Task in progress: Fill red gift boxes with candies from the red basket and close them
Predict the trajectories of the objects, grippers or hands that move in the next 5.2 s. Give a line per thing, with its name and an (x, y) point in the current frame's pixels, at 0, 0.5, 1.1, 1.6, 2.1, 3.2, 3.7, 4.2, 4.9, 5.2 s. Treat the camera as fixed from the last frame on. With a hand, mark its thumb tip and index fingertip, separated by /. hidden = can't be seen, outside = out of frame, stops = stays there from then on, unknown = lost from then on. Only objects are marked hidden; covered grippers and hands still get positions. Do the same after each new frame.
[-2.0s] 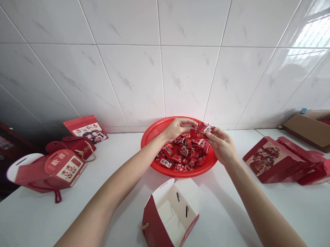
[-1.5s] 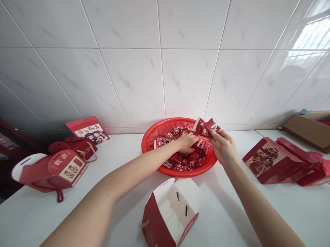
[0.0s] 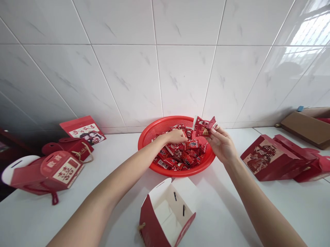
bunch of red wrapped candies: (204, 126) (204, 127) (204, 126) (204, 126) (203, 126) (203, 126) (202, 127) (199, 128) stops
left hand: (185, 141)/(179, 141) (190, 150)/(191, 143) (183, 139)/(186, 134) (178, 141)/(185, 139) (175, 147)/(188, 144) (189, 136)/(182, 139) (176, 134)/(179, 125) (182, 138)/(181, 137) (181, 140)/(180, 133) (178, 138)/(177, 130)
right hand: (210, 129)/(214, 130) (210, 128)/(212, 130) (210, 128)/(212, 129) (209, 128)/(212, 129) (209, 129)/(212, 130) (208, 129)/(211, 130) (208, 130)/(213, 132) (205, 131)/(209, 133) stops

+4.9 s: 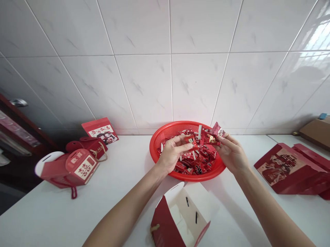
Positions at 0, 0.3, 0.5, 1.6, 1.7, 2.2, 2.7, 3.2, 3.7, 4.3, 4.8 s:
bunch of red wrapped candies: (211, 135) (211, 135) (211, 135) (204, 136) (203, 136) (204, 136) (204, 136) (204, 136) (210, 133) (208, 135) (208, 136)
small red wrapped candy: (191, 140) (189, 139) (189, 139) (195, 144) stops
left hand: (195, 144)/(192, 137) (191, 142)/(190, 133) (192, 143)/(190, 135) (198, 143)/(199, 143) (198, 143)/(199, 143) (196, 143)/(197, 143) (196, 142)/(197, 142) (196, 145)/(197, 140) (197, 150)/(194, 138) stops
right hand: (218, 136)/(222, 138) (218, 137)/(222, 139) (218, 136)/(222, 138) (210, 139)/(211, 137) (209, 139)/(211, 137) (209, 138)/(210, 137) (209, 138)/(211, 136) (211, 138)/(212, 136) (216, 135)/(217, 133) (214, 137)/(216, 134) (213, 137)/(212, 133)

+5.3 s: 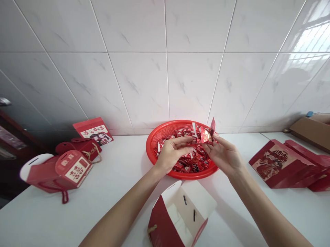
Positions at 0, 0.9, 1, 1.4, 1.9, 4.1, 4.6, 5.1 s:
red gift box with tan rope handles: (179, 215) (179, 215) (179, 215) (179, 215) (186, 226) hidden hidden (194, 211)
bunch of red wrapped candies: (204, 134) (201, 137) (201, 139) (201, 149) (197, 204) (187, 229) stops
left hand: (196, 148)/(195, 138) (197, 144)/(197, 143) (196, 144)/(197, 142) (198, 158)/(199, 150) (182, 187)/(167, 198) unknown
right hand: (210, 134)/(210, 131) (209, 136)/(209, 136) (209, 137)/(210, 138) (214, 145)/(216, 146) (209, 184)/(210, 181) (202, 222)/(193, 230) (224, 215)/(211, 203) (219, 214)/(215, 213)

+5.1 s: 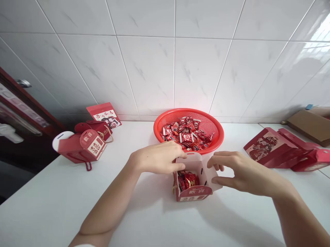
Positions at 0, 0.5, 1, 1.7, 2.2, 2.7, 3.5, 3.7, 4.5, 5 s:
red gift box with tan rope handles: (193, 180) (192, 182) (190, 184) (188, 184) (185, 183) (186, 187) (180, 184) (180, 185) (179, 195) (182, 191)
right hand: (213, 177)/(210, 177) (197, 180)/(198, 183) (194, 190)/(194, 184) (184, 201)/(184, 188) (199, 217)/(194, 202) (210, 213)/(200, 204) (187, 193)/(191, 187) (186, 192)/(184, 184) (193, 186)/(190, 189) (191, 186)/(193, 165)

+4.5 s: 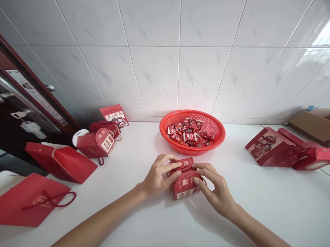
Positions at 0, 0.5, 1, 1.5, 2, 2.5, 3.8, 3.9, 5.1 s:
red gift box with tan rope handles: (184, 180) (186, 178) (199, 183) (245, 151) (255, 147) (261, 146) stops
red gift box with red rope handles: (96, 143) (96, 143) (96, 143) (96, 143) (96, 143) hidden (196, 169) (196, 167) (184, 175)
left hand: (179, 171)/(182, 164) (184, 175)/(184, 166) (185, 180)/(190, 166) (183, 177)/(187, 174) (176, 166)/(179, 165) unknown
right hand: (195, 177)/(193, 180) (194, 178)/(195, 160) (190, 195)/(194, 174) (244, 149)/(244, 144) (255, 145)/(257, 138) (253, 144)/(259, 134) (208, 174)/(210, 173) (218, 172)/(209, 169) (200, 179)/(199, 172)

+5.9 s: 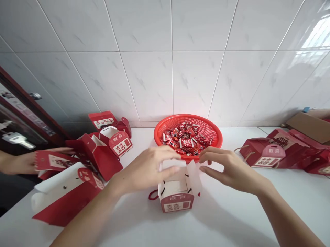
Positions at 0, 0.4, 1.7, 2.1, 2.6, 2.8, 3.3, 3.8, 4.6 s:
red, black and white wrapped candy: hidden hidden (192, 128) (197, 122) stops
left hand: (180, 164)/(184, 159) (179, 154)/(182, 148) (196, 128)/(183, 129) (190, 139)/(189, 142) (189, 150)/(190, 150) (189, 134)/(192, 136) (188, 134)/(193, 136) (190, 135)/(193, 132) (186, 131)/(191, 133)
right hand: (202, 164)/(200, 167) (202, 149)/(203, 155) (189, 134)/(190, 134) (195, 126)/(199, 128) stops

